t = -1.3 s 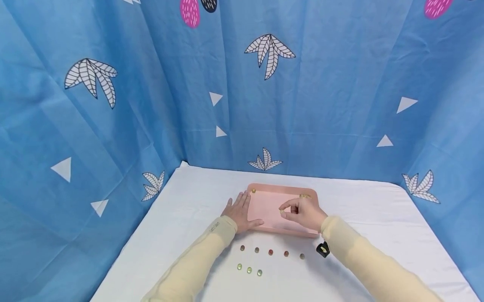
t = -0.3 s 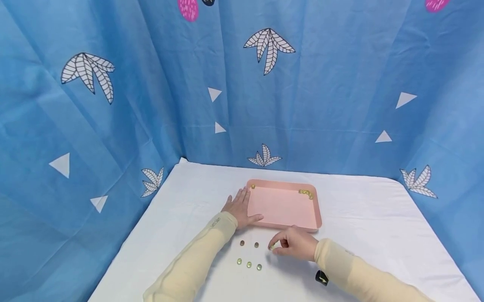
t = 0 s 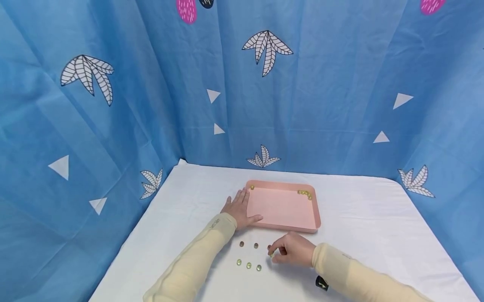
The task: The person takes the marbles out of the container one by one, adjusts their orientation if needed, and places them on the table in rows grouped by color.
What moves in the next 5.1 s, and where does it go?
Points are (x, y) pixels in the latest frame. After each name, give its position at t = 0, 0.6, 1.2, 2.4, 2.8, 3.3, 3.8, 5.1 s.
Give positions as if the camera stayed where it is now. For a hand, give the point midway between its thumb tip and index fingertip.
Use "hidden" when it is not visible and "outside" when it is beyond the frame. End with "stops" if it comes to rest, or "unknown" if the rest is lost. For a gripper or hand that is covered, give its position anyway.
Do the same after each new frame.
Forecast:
yellow-green glass marble: (271, 255) (270, 266) stops
right hand: (268, 260) (267, 270) (265, 272) (264, 253) (268, 229) (272, 204) (268, 194) (252, 188)

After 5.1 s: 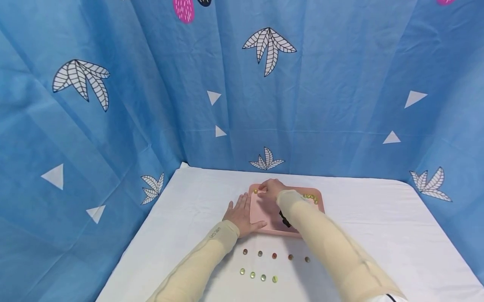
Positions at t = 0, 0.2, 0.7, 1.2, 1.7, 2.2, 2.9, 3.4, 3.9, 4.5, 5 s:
yellow-green glass marble: (256, 191) (256, 191) (256, 191) (253, 196) (254, 198) (254, 199) (269, 193) (279, 197) (292, 202) (297, 225) (293, 252)
right hand: (255, 192) (254, 193) (252, 194) (249, 201) (247, 203) (248, 204) (263, 197) (274, 199) (287, 205) (293, 228) (289, 255)

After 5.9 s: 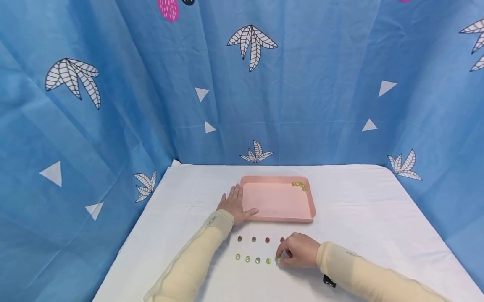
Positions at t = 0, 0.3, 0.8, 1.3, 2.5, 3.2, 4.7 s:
right hand: (276, 263) (275, 264) (276, 265) (276, 263) (287, 205) (291, 187) (297, 187)

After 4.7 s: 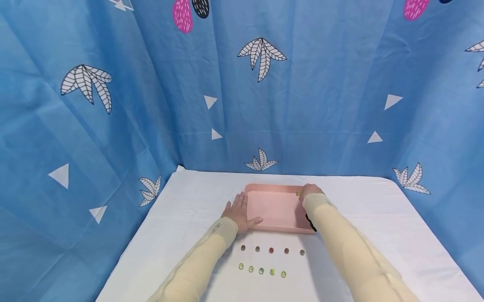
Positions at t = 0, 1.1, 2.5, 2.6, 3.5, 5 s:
yellow-green glass marble: hidden hidden (308, 204) (308, 204) (308, 209) (294, 268)
right hand: (302, 197) (306, 200) (305, 208) (305, 207) (305, 210) (290, 272)

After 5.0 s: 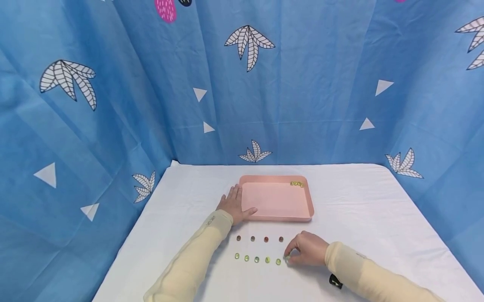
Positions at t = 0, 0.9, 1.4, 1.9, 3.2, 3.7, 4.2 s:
right hand: (283, 262) (285, 265) (285, 251) (291, 215) (299, 186) stops

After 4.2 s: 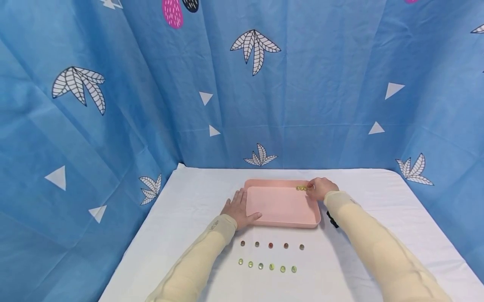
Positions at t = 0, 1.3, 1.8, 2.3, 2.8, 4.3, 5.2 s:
yellow-green glass marble: (309, 189) (309, 189) (309, 189) (311, 187) (313, 189) (309, 241) (304, 265)
right hand: (305, 191) (305, 193) (306, 193) (307, 188) (311, 189) (306, 242) (301, 267)

